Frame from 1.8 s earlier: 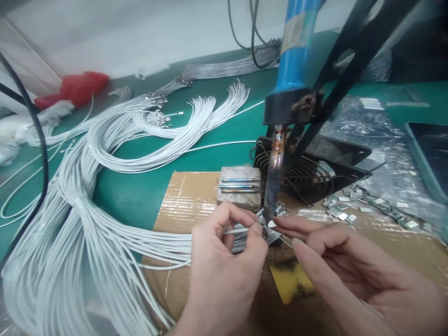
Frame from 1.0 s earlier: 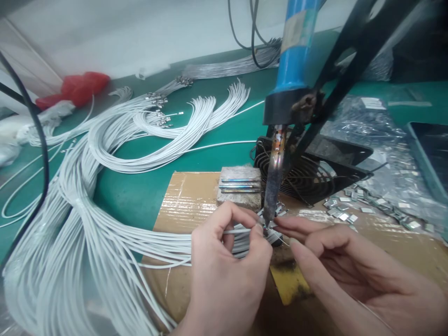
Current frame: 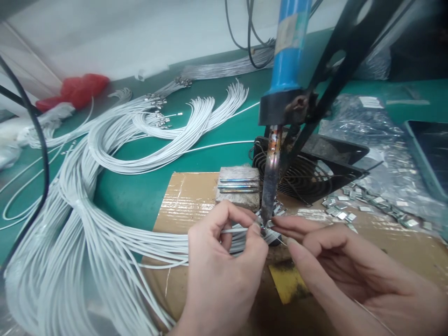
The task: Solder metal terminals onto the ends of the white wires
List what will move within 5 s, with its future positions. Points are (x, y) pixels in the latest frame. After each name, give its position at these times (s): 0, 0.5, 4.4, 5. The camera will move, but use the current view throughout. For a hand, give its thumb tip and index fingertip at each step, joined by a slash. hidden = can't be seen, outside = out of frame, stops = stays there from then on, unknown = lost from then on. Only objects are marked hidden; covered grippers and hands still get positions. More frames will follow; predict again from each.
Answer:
white wire: (234, 231) (234, 231) hidden outside
thin solder wire: (282, 242) (282, 241) outside (428, 317)
small metal terminal: (268, 225) (269, 225) (295, 296) outside
right hand: (287, 239)/(299, 263) (287, 241)/(299, 265) (298, 276)/(296, 305) outside/(371, 289)

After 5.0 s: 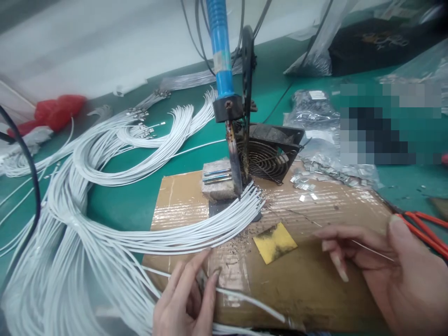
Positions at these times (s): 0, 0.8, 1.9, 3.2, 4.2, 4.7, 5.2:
white wire: (252, 301) hidden (172, 279) stops
white wire: hidden hidden (237, 277) (242, 282) (241, 277) (236, 297) (234, 315)
thin solder wire: (357, 243) (376, 225) (330, 287) (341, 289) hidden hidden outside
red-handled scissors: (417, 224) (417, 224) (417, 224) (417, 224) hidden hidden (295, 321)
small metal terminal: (295, 325) hidden hidden hidden (281, 278) stops
small metal terminal: hidden (307, 189) (262, 260) (271, 268) hidden hidden hidden
right hand: (368, 214)/(324, 236) (311, 196)/(315, 199) (256, 260)/(249, 259) (260, 276)/(271, 284) unknown

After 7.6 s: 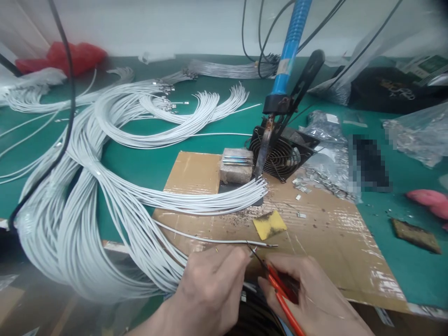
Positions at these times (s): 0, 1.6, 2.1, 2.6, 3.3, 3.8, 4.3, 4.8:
white wire: (248, 256) (244, 248) (237, 235) (243, 237) (246, 246) (250, 247) (252, 249) (248, 243)
thin solder wire: (322, 311) (303, 303) (316, 294) (333, 283) (328, 287) (330, 293) (309, 271) (331, 296)
red-handled scissors: (277, 285) (267, 277) (284, 271) (307, 263) (295, 253) stops
left hand: (237, 261)/(248, 273) (253, 242)/(244, 264) (237, 231)/(235, 245) (247, 233)/(241, 248) (253, 239)/(248, 264) (258, 242)/(246, 258) (255, 242)/(248, 265) (253, 241)/(242, 257)
right hand: (266, 282)/(282, 300) (254, 267)/(265, 282) unknown

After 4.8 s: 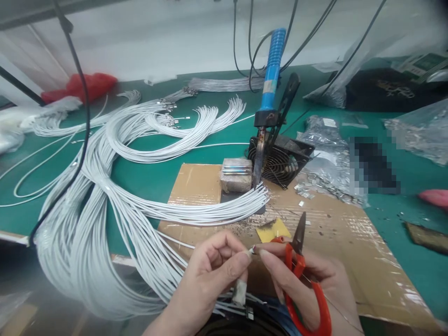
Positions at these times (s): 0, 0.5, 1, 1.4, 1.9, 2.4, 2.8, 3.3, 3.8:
white wire: (249, 253) (253, 258) (236, 280) (235, 269) (246, 248) (228, 272) (230, 275) (227, 277) (248, 266)
thin solder wire: (335, 308) (340, 313) (345, 289) (339, 290) (337, 314) (334, 319) (334, 317) (333, 322) (339, 316)
red-handled scissors: (298, 264) (301, 269) (299, 270) (297, 267) (296, 266) (284, 289) (286, 296) (286, 301) (296, 289)
small metal terminal: (255, 249) (258, 255) (265, 275) (261, 258) hidden hidden hidden hidden hidden
left hand: (253, 250)/(244, 268) (260, 256)/(247, 268) (266, 275)/(255, 297) (262, 266)/(251, 279) (254, 242)/(251, 259) (258, 256)/(253, 276) (260, 261)/(253, 277) (258, 265)/(253, 279) (253, 260)/(256, 279)
right hand: (259, 252)/(255, 255) (259, 257)/(256, 258) (256, 280)/(274, 293) (256, 271)/(260, 270) (260, 254)/(274, 281) (261, 287)/(287, 308) (271, 293)/(298, 308) (266, 297)/(295, 316) (268, 272)/(301, 300)

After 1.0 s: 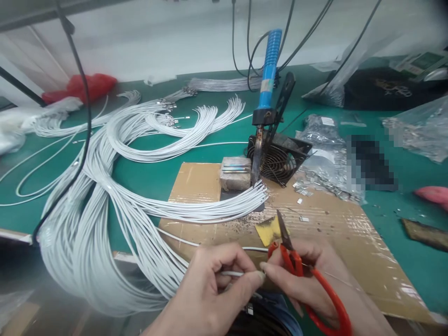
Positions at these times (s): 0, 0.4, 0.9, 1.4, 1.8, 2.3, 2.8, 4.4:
white wire: (234, 273) (234, 263) (245, 243) (227, 265) (229, 269) (226, 271) (246, 260) (238, 250)
thin solder wire: (339, 280) (333, 281) (332, 305) (329, 311) (329, 308) (328, 313) (334, 307) hidden
red-handled scissors: (295, 263) (294, 260) (293, 260) (282, 283) (283, 289) (283, 294) (293, 282) hidden
small metal terminal: (262, 269) (259, 253) hidden hidden hidden hidden hidden hidden
left hand: (264, 268)/(253, 289) (260, 260)/(249, 273) (252, 237)/(249, 254) (256, 250)/(251, 270) (257, 255)/(251, 270) (255, 259)/(251, 272) (251, 254)/(254, 272) (239, 245)/(244, 262)
right hand: (254, 273)/(271, 286) (254, 264)/(258, 264) (258, 249)/(271, 275) (260, 281)/(284, 301) (269, 287)/(295, 301) (264, 291)/(292, 308) (266, 267)/(298, 293) unknown

